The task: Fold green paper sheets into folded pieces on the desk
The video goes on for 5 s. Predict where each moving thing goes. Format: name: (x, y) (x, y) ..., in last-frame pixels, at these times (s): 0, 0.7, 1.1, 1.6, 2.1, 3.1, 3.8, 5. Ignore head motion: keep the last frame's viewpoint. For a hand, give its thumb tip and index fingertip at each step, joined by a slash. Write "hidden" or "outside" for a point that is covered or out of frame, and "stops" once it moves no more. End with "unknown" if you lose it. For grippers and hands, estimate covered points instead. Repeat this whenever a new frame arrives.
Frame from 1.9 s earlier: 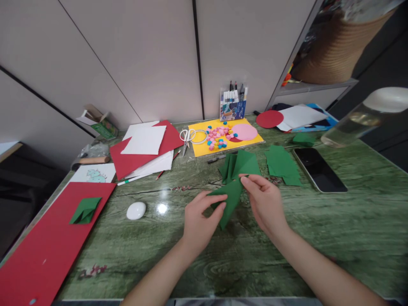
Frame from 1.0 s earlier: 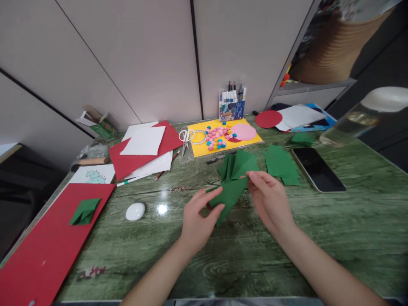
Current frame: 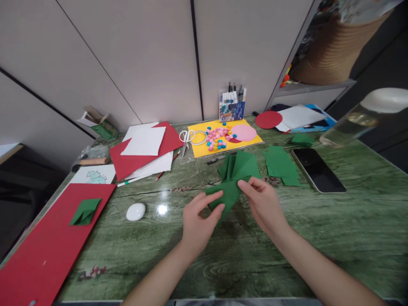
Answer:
right hand: (239, 181)/(248, 194) (239, 182)/(248, 195) (238, 181)/(247, 194) (238, 181)/(246, 194) (229, 190)/(236, 199) (225, 196)/(233, 203) (227, 195)/(239, 205) (230, 190)/(239, 202)

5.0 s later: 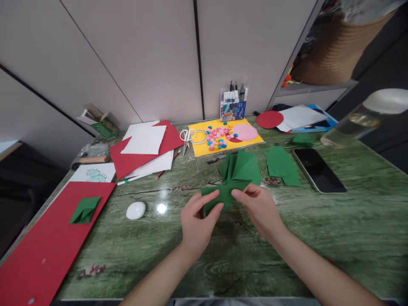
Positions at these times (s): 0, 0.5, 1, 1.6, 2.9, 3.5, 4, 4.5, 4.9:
green paper sheet: (223, 195) (224, 194) (223, 193) (225, 193) (221, 190) (222, 189) (222, 187) stops
left hand: (220, 203)/(219, 192) (220, 202)/(219, 192) (220, 202)/(218, 190) (221, 203)/(219, 190) (222, 205)/(219, 183) (225, 206)/(219, 181) (225, 205)/(218, 179) (224, 205)/(216, 178) (224, 204)/(214, 177)
right hand: (231, 190)/(240, 201) (236, 186)/(243, 195) (243, 181)/(247, 188) (256, 172)/(250, 182) (226, 194)/(235, 204) (224, 195)/(233, 204) stops

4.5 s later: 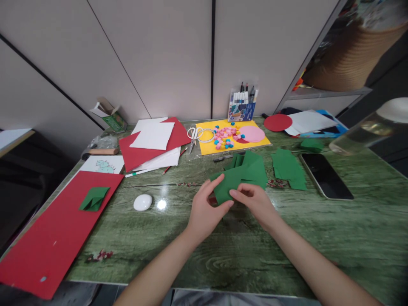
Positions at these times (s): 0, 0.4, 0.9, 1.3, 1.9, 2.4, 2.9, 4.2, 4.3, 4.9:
green paper sheet: (228, 184) (228, 183) (227, 185) (225, 186) (227, 198) (223, 191) (222, 188) (217, 182) (215, 181) (226, 187)
left hand: (231, 202)/(224, 175) (231, 201)/(222, 174) (220, 190)/(221, 175) (218, 187)/(217, 174) (223, 198)/(227, 193) (222, 195)/(222, 181) (223, 196)/(221, 179) (220, 193)/(215, 172) (218, 191)/(212, 170) (229, 201)/(225, 176)
right hand: (229, 191)/(238, 202) (228, 192)/(236, 203) (227, 194)/(234, 205) (227, 195)/(235, 206) (231, 205)/(242, 211) (230, 198)/(235, 206) (230, 201)/(235, 208) (228, 206)/(234, 214) (228, 208)/(233, 216) (231, 189)/(242, 202)

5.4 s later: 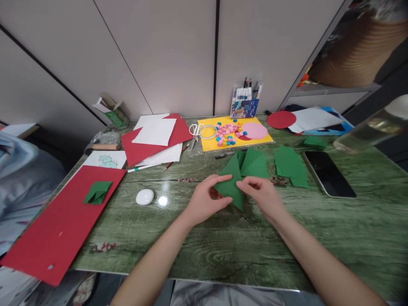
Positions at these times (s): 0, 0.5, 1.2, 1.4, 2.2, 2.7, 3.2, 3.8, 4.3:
green paper sheet: (231, 183) (226, 200) (221, 194) (217, 189) (214, 191) (217, 191) (230, 214) (231, 221) (228, 196)
left hand: (233, 200)/(233, 177) (230, 194)/(234, 186) (223, 194)/(226, 177) (219, 189)/(220, 172) (210, 178)/(211, 165) (204, 173)/(207, 161) (225, 195)/(229, 184) (233, 209)/(226, 212) (216, 182)/(212, 170)
right hand: (237, 183)/(245, 193) (230, 193)/(240, 203) (230, 199)/(241, 210) (231, 202)/(238, 212) (238, 206)/(243, 214) (241, 206)/(245, 211) (247, 216)/(252, 219) (235, 202)/(234, 204) (235, 189)/(237, 195)

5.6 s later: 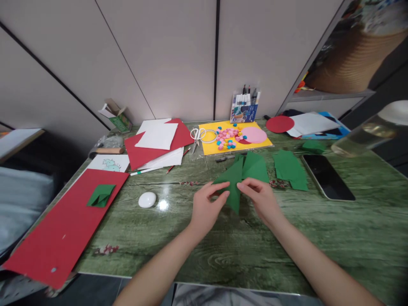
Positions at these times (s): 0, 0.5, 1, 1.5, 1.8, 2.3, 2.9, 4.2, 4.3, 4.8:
green paper sheet: (231, 183) (228, 181) (229, 183) (234, 182) (244, 175) (256, 163) (230, 185) (230, 184) (230, 185) (233, 183)
left hand: (227, 192)/(230, 185) (232, 197)/(232, 187) (232, 199)/(233, 190) (235, 202)/(236, 195) (236, 201)/(234, 196) (234, 200)/(225, 194) (239, 201)/(229, 182) (225, 193)/(227, 180) (226, 194)/(229, 180) (226, 193)/(231, 180)
right hand: (238, 185)/(241, 191) (232, 190)/(238, 197) (242, 181)/(244, 187) (258, 171)/(259, 174) (270, 166)/(271, 169) (283, 161)/(286, 166) (254, 173)/(256, 181) (249, 172)/(239, 175) (246, 174)/(239, 177) (245, 178)/(238, 176)

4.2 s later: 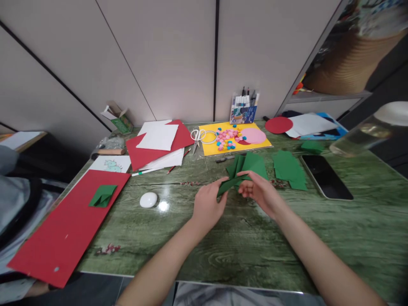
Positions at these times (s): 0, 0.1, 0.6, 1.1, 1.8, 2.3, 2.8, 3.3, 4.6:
green paper sheet: (230, 184) (230, 185) (233, 183) (236, 192) (234, 194) (233, 192) (236, 199) (239, 202) (230, 191)
left hand: (225, 193)/(227, 180) (226, 193)/(229, 180) (226, 193)/(231, 180) (237, 204)/(233, 180) (227, 190)/(228, 184) (226, 188)/(227, 184) (227, 194)/(231, 188) (214, 199)/(232, 201) (228, 193)/(227, 180)
right hand: (248, 172)/(239, 175) (246, 174)/(239, 176) (244, 177)/(238, 176) (243, 184)/(239, 176) (241, 189)/(242, 167) (237, 192)/(236, 180) (240, 194)/(236, 189) (255, 198)/(245, 200) (233, 193)/(237, 187)

